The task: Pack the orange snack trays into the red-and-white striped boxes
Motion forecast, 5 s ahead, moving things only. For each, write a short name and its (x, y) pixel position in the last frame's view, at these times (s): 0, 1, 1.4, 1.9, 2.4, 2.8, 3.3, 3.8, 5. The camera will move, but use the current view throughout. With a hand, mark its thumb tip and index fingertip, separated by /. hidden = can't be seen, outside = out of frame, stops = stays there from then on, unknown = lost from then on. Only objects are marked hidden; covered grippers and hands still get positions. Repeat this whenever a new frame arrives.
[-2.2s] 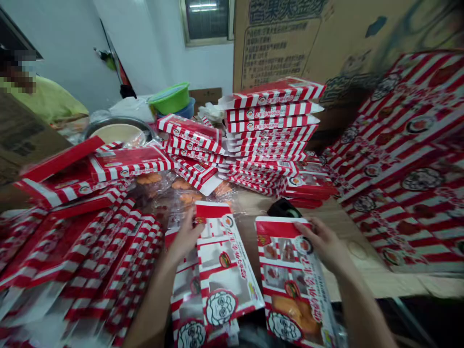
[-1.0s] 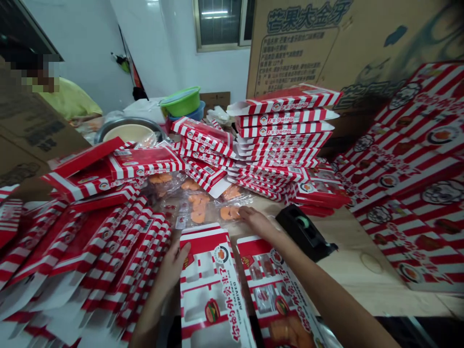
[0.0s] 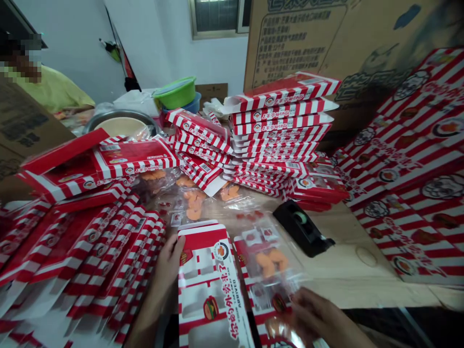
red-and-white striped snack box: (210, 288) (219, 294) (230, 306) (239, 312) (251, 325) (254, 331) (251, 327) (272, 316) (286, 324)
red-and-white striped snack box: (191, 317) (191, 317) (191, 317) (191, 317) (191, 317) (191, 317) (191, 317) (209, 301) (213, 293)
clear tray of orange snacks: (267, 259) (264, 255) (305, 236) hidden hidden (292, 240) hidden (275, 330) (270, 323)
clear tray of orange snacks: hidden hidden hidden hidden hidden hidden hidden (195, 203) (209, 186)
left hand: (186, 236)/(187, 242) (194, 234)/(196, 240) (206, 235)/(207, 243) (210, 238)/(208, 246) (219, 249)/(211, 258) (225, 251)/(219, 263) (215, 239)/(208, 250) (198, 228)/(200, 226) (188, 232)/(186, 219)
right hand: (292, 296)/(301, 311) (270, 225)/(280, 232) (296, 215)/(298, 214) (275, 216)/(271, 211) (278, 197)/(275, 181) (275, 187)/(275, 175) (261, 223)/(254, 223) (276, 228)/(273, 235) (235, 178)/(230, 178)

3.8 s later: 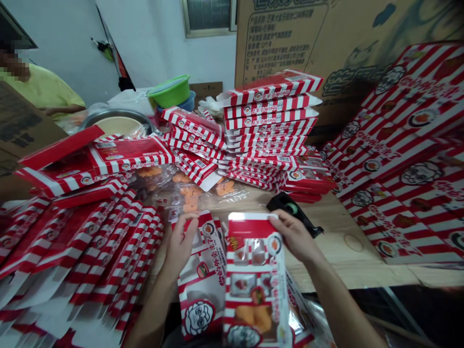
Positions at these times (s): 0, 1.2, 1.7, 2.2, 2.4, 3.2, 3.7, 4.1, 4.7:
red-and-white striped snack box: (255, 282) (267, 287) stops
red-and-white striped snack box: (202, 278) (209, 279) (205, 289) (211, 286) (216, 285) (226, 292) (224, 287) (236, 273) (275, 278)
clear tray of orange snacks: (190, 196) (202, 178) (217, 209) (248, 193) (289, 172) (230, 201) (220, 294) (232, 278) (273, 281)
clear tray of orange snacks: hidden (179, 210) (179, 210) (179, 210) (179, 210) (179, 210) (179, 210) (179, 210) (179, 200)
left hand: (194, 219)/(196, 218) (185, 225)/(182, 213) (172, 211)/(174, 205) (192, 227)/(193, 227) (197, 230)/(199, 233) (205, 236)/(202, 247) (199, 229)/(194, 240) (185, 223)/(191, 220) (184, 217)/(191, 214)
right hand: (267, 217)/(265, 224) (228, 171)/(223, 171) (259, 189)/(242, 203) (258, 202)/(253, 197) (274, 185)/(271, 180) (252, 181)/(255, 159) unknown

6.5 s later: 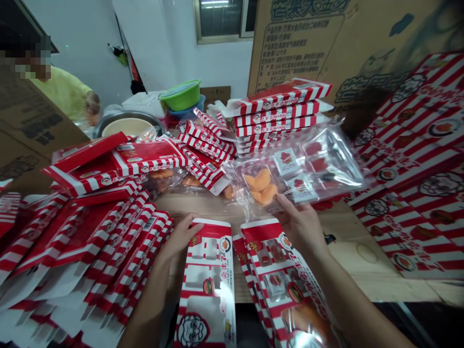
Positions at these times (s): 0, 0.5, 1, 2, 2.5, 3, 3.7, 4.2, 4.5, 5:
red-and-white striped snack box: hidden hidden hidden hidden hidden hidden (295, 221) (271, 205) (265, 199) (265, 199)
red-and-white striped snack box: (246, 276) hidden hidden hidden hidden hidden (288, 207) (271, 189) (266, 166) (266, 166)
red-and-white striped snack box: (284, 285) (284, 285) (284, 285) (284, 285) hidden hidden (279, 195) (272, 174) (269, 157) (269, 157)
red-and-white striped snack box: (207, 285) (230, 288) (247, 297) (251, 301) (307, 290) (296, 295) (272, 185) (273, 160) (273, 148) (273, 148)
red-and-white striped snack box: hidden hidden hidden hidden hidden hidden (304, 234) (270, 224) (273, 218) (275, 231)
clear tray of orange snacks: (297, 172) (257, 190) (263, 198) (248, 308) (308, 297) (295, 295) hidden hidden hidden hidden
left hand: (204, 224)/(199, 221) (204, 224)/(201, 229) (206, 231)/(205, 234) (212, 231)/(206, 242) (222, 211)/(216, 203) (262, 299)/(270, 279) (260, 230)/(260, 211) unknown
right hand: (278, 193)/(277, 185) (258, 213)/(254, 210) (267, 232)/(264, 238) (257, 245)/(247, 225) (307, 269)/(286, 226) (316, 284)/(295, 284) (258, 270)/(288, 248) (269, 237)/(300, 222) (278, 231)/(302, 211) (302, 244)/(295, 234)

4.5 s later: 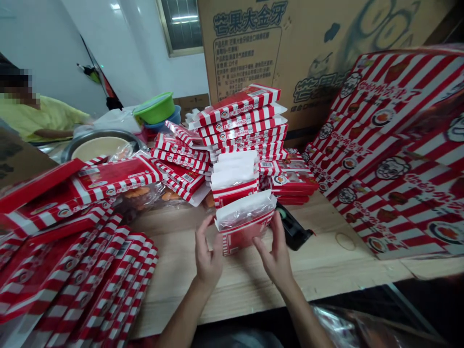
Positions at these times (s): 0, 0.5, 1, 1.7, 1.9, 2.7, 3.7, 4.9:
red-and-white striped snack box: (236, 191) (236, 191) (236, 191) (236, 191) (236, 191) (236, 191) (236, 191) (252, 232)
red-and-white striped snack box: (245, 224) (243, 240) (240, 246) (239, 240) (238, 238) (249, 239) (271, 251) (188, 249)
left hand: (214, 233)/(207, 218) (211, 234)/(211, 232) (208, 237)/(219, 223) (220, 240)/(227, 239) (220, 247)/(228, 244) (227, 247)/(233, 245) (258, 267)/(273, 252) (226, 219)/(224, 202)
right hand: (253, 236)/(273, 213) (270, 248)/(260, 240) (272, 245)/(271, 249) (258, 245)/(254, 243) (262, 246)/(254, 240) (310, 230)/(305, 236) (268, 249)/(266, 274) (276, 244)/(286, 225)

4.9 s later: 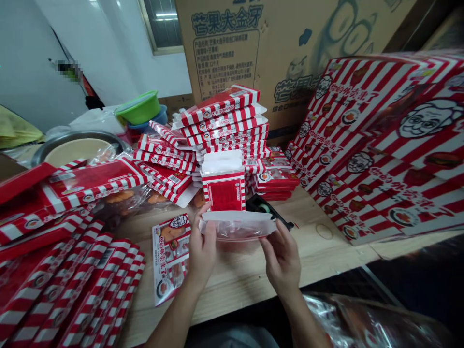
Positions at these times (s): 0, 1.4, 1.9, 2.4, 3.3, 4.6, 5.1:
red-and-white striped snack box: (238, 230) (230, 235) (227, 237) (225, 239) (240, 236) (254, 253) (209, 239)
left hand: (212, 218)/(210, 201) (211, 234)/(231, 233) (210, 241)/(223, 234) (212, 242)/(221, 242) (222, 244)/(227, 243) (245, 262)/(259, 251) unknown
right hand: (261, 240)/(270, 221) (246, 230)/(242, 221) (246, 236)/(242, 234) (249, 253)/(242, 240) (290, 233)/(288, 238) (244, 259)/(242, 282) (248, 201)/(253, 189)

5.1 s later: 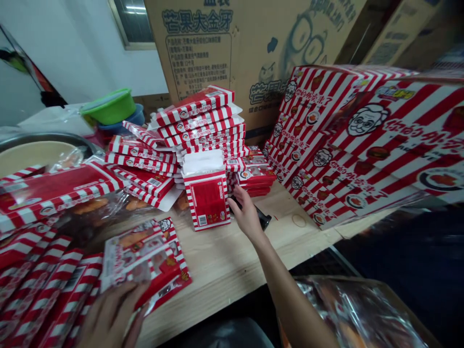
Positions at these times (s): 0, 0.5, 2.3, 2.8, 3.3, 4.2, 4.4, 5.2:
red-and-white striped snack box: (190, 239) (155, 233) stops
red-and-white striped snack box: (208, 198) (207, 201) (228, 229) (213, 232) (214, 232) (215, 234) (213, 241) (221, 231)
right hand: (228, 198)/(233, 186) (222, 204)/(223, 191) (236, 245)/(225, 228) (249, 208)/(242, 206) (261, 212)/(264, 217) (264, 224)/(267, 224) (269, 229)/(271, 231) (277, 239)/(285, 248)

